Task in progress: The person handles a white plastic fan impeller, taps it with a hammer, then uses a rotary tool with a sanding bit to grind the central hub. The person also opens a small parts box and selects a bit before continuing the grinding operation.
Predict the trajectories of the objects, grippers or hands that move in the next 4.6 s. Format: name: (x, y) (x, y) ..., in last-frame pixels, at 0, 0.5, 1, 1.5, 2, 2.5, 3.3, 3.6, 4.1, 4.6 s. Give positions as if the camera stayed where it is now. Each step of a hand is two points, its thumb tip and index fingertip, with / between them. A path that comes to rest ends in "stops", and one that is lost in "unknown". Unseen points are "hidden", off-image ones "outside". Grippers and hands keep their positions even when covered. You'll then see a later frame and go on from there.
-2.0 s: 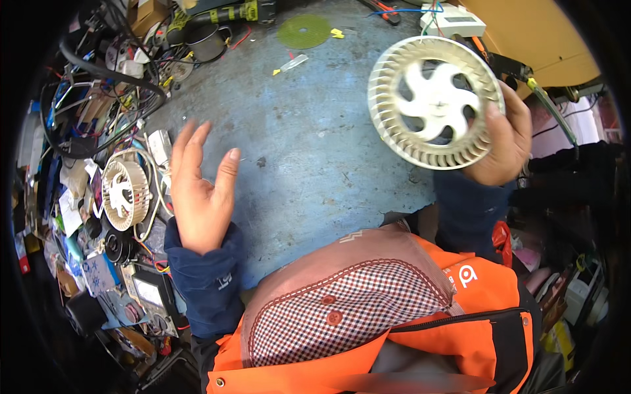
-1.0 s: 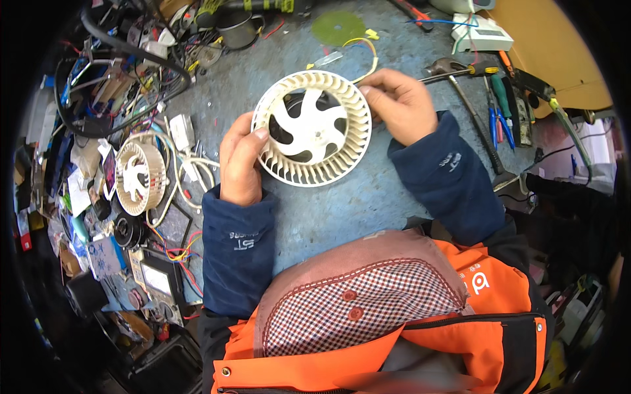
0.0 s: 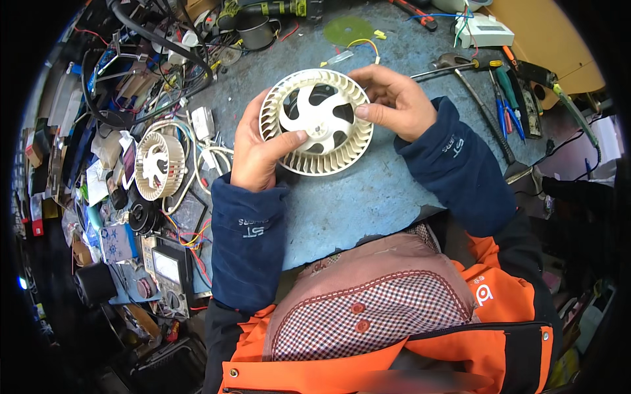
white plastic fan impeller: (315, 122) (317, 121) (332, 118) (285, 103) (290, 104) (270, 122) (271, 139) (281, 142) (297, 131) (298, 133)
claw hammer: (479, 100) (479, 100) (479, 100) (479, 100) (469, 102) (450, 111) stops
left hand: (305, 135)/(285, 89) (309, 132)/(288, 87) (308, 137)/(289, 100) (260, 123)/(253, 97) (279, 109)/(247, 85) (239, 111)/(231, 103) (233, 116)/(222, 112) (271, 163)/(248, 103) (296, 149)/(270, 105) (198, 108)/(200, 107)
right hand: (353, 112)/(343, 82) (355, 111)/(346, 82) (350, 86)/(341, 81) (490, 85)/(497, 82) (477, 131)/(489, 131) (494, 124)/(505, 122) (459, 123)/(464, 119) (460, 127)/(466, 123) (487, 126)/(494, 116) (498, 134)/(500, 128)

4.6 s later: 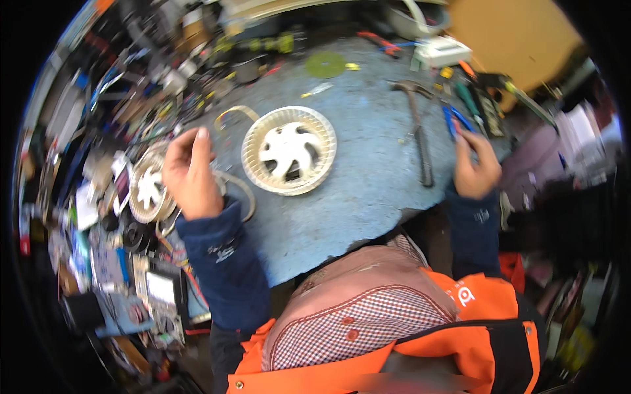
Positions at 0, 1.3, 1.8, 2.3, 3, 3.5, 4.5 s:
white plastic fan impeller: (289, 151) (289, 151) (287, 150) (295, 151) (301, 147) (303, 149) (306, 157)
orange-handled combination pliers: hidden hidden hidden (460, 245) (359, 140) (349, 138) (383, 115)
left hand: (200, 131)/(201, 130) (270, 149)/(269, 148) (247, 137)/(245, 141) (301, 207)/(269, 124) (311, 181)/(293, 133) (311, 183)/(300, 132) (298, 181)/(288, 134)
right hand: (462, 139)/(464, 133) (463, 210)/(465, 206) (428, 178)/(433, 176) (445, 257)/(449, 251) (397, 157)/(388, 138) (391, 149)/(377, 134) (395, 146)/(395, 126)

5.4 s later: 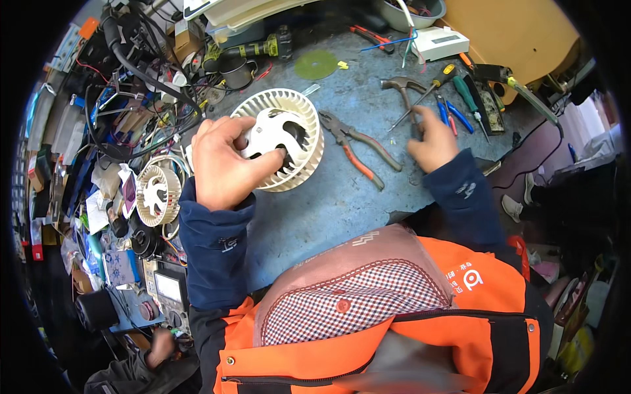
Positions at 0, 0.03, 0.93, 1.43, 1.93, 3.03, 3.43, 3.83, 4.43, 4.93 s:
white plastic fan impeller: (277, 139) (279, 135) (268, 136) (263, 148) (253, 138) (187, 121) (268, 121) (270, 127) (269, 132) (302, 187)
claw hammer: (409, 103) (410, 102) (409, 58) (326, 106) (423, 33) (391, 92) stops
left hand: (273, 152)/(256, 127) (275, 151)/(257, 126) (285, 147)/(266, 123) (283, 145)/(264, 134) (278, 142)/(256, 129) (170, 137)/(198, 94) (249, 141)/(260, 122) (258, 148)/(260, 133) (263, 156)/(259, 143) (231, 143)/(229, 136)
right hand: (409, 139)/(416, 111) (411, 137)/(416, 110) (382, 162)/(360, 104) (378, 160)/(351, 103) (381, 156)/(358, 90) (384, 96)/(376, 81) (303, 100)/(291, 94) (303, 103)/(294, 101) (316, 112)/(298, 86) (331, 154)/(309, 150)

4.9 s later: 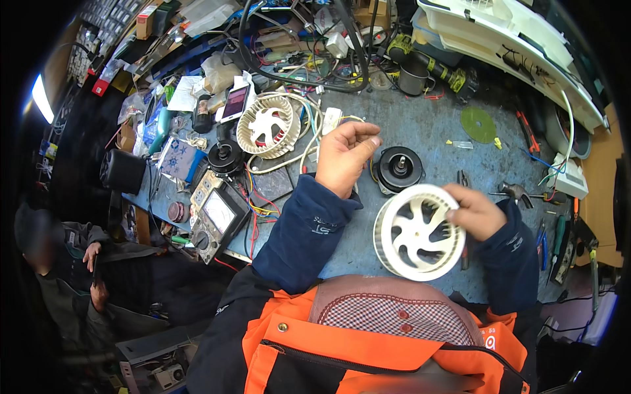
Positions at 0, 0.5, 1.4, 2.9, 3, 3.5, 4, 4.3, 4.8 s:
black round motor with wires: (398, 168) (398, 168) (398, 168) (398, 168) (398, 168) (398, 168) (449, 144) (474, 138) (478, 138)
pink parts box: hidden hidden (280, 43) (296, 46) (298, 51) (289, 93) (404, 162) (418, 165) (403, 161)
translucent plastic bit case: hidden hidden hidden hidden hidden hidden (386, 156) (386, 156) (408, 169)
left hand: (377, 140)/(377, 131) (298, 66)/(297, 54) (279, 54)/(254, 49) (282, 44)/(269, 53) (272, 49)/(256, 61) (238, 108)/(231, 101) (363, 195)/(352, 166) (379, 212)/(369, 169) (377, 183)/(373, 158)
right hand: (450, 215)/(434, 196) (447, 206)/(441, 198) (450, 203)/(444, 190) (445, 203)/(440, 189) (442, 203)/(438, 189) (422, 184)/(424, 153) (455, 133)/(457, 132) (476, 122)/(478, 114) (422, 172)/(420, 147)

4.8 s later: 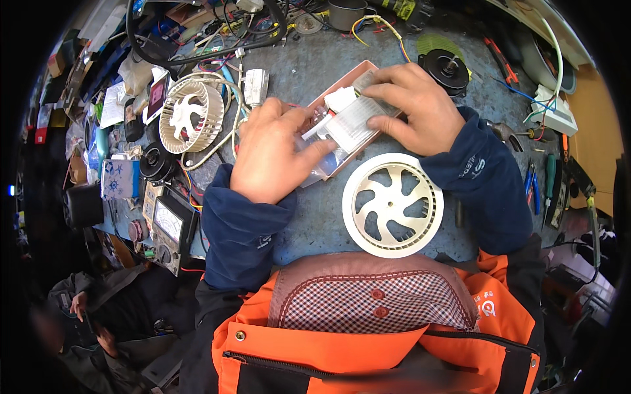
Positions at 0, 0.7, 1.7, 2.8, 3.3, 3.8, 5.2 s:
pink parts box: (340, 120) (345, 134) stops
translucent plastic bit case: (357, 122) (378, 98) hidden (378, 94) stops
white holder strip of grinding bits: (315, 128) (323, 135) (331, 111) (331, 129) hidden hidden hidden
small grinding bit: hidden hidden (347, 103) (426, 137) (393, 201) stops
left hand: (323, 146)/(312, 116) (319, 152)/(311, 130) (322, 122)/(327, 90) (337, 130)/(336, 103) (357, 159)/(360, 148) (368, 162)/(362, 154) (368, 161)/(359, 154)
right hand: (377, 121)/(369, 92) (389, 89)/(383, 76) (353, 102)/(344, 99) (427, 151)/(416, 130) (405, 205)/(393, 193) (406, 205)/(399, 196) (406, 210)/(401, 203)

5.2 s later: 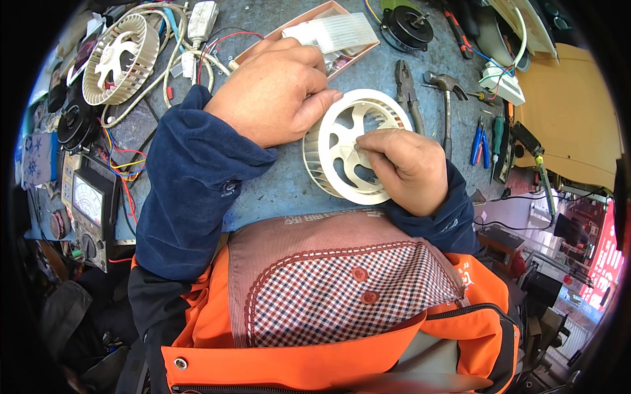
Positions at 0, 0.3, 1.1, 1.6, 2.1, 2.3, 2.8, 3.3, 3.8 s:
small grinding bit: (357, 146) (358, 146) (357, 147) (356, 148) (370, 152) (465, 139) (406, 59) (405, 63) (414, 72)
thin red and black wire: (237, 34) (237, 34) (262, 38) (258, 35) stops
left hand: (331, 97)/(317, 91) (332, 98)/(317, 92) (257, 49)/(258, 36) (270, 74)/(276, 40) (246, 34)/(243, 9) (221, 33)/(219, 25) (284, 59)/(292, 47) (279, 76)/(286, 68) (191, 10)/(191, 11)
right hand: (370, 153)/(366, 145) (371, 153)/(368, 145) (372, 155)/(366, 145) (371, 156)/(364, 145) (391, 157)/(386, 146) (470, 142)/(474, 111) (414, 52)/(395, 37) (409, 56)/(393, 46) (416, 54)/(398, 46)

